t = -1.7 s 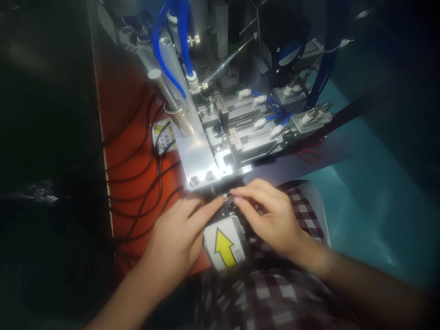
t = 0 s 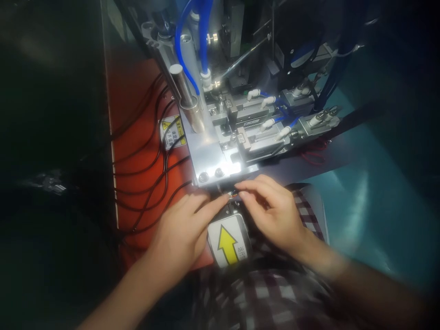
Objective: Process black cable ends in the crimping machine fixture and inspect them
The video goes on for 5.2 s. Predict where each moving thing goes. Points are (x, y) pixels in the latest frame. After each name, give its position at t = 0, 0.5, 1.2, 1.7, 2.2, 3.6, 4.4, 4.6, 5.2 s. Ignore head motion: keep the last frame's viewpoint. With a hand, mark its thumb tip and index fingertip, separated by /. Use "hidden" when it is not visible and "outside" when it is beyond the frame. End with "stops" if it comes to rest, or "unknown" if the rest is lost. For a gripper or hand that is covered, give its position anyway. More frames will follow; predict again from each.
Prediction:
right hand: (246, 194)/(237, 190) (247, 205)/(239, 201) (241, 196)/(238, 200) (247, 193)/(236, 189) (245, 200)/(234, 192) (249, 207)/(238, 190) (239, 195)/(236, 199) (238, 195)/(234, 199) (250, 184)/(233, 198)

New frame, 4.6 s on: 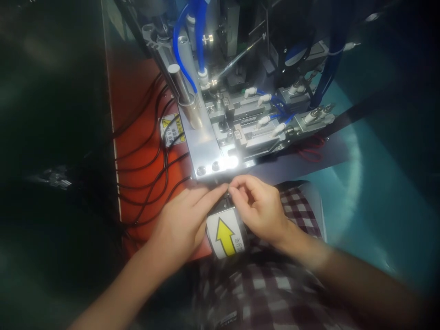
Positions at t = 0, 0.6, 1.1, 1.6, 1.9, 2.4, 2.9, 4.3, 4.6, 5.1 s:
right hand: (235, 189)/(231, 193) (246, 179)/(230, 192) (246, 176)/(231, 186) (233, 187)/(233, 190) (233, 186)/(233, 191) (237, 188)/(235, 194) stops

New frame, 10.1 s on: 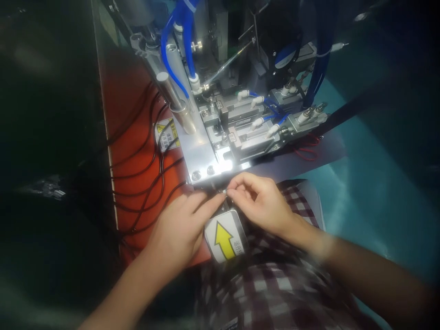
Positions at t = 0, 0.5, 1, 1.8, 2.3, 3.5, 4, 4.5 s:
right hand: (232, 191)/(232, 195) (231, 190)/(231, 195) (231, 190)/(231, 197) (226, 189)/(228, 193) (230, 189)/(230, 194) (228, 189)/(240, 201) (231, 185)/(230, 192) (223, 192)/(221, 191)

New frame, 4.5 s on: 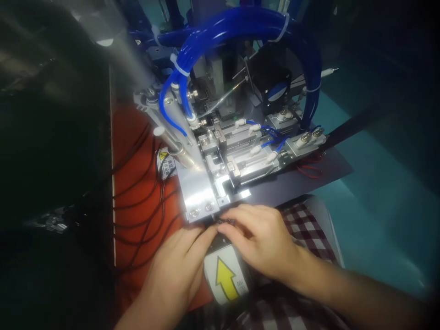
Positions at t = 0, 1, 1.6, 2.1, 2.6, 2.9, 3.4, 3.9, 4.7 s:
black cable with metal connector end: (219, 223) (224, 225) (226, 224) stops
right hand: (224, 224)/(222, 222) (231, 218)/(233, 226) (227, 217)/(246, 232) (229, 218)/(233, 223) (230, 217)/(233, 225) (231, 215)/(234, 225) (229, 218)/(232, 224) (238, 213)/(237, 223) (232, 222)/(236, 227)

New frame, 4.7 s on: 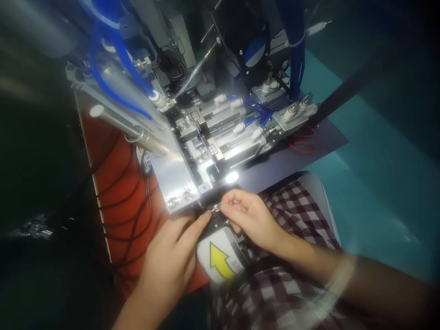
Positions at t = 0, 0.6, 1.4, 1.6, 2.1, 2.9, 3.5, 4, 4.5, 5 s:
left hand: (189, 232)/(206, 218) (190, 233)/(207, 218) (189, 232)/(205, 219) (189, 232)/(205, 220) (189, 233)/(204, 219) (191, 234)/(210, 215) (189, 235)/(213, 213) stops
right hand: (220, 208)/(225, 213) (216, 204)/(222, 210) (220, 199)/(224, 211) (218, 208)/(225, 213) (219, 204)/(226, 215) (222, 202)/(223, 205) (217, 203)/(220, 209) (217, 200)/(223, 211) (216, 205)/(221, 210) (220, 208)/(222, 215)

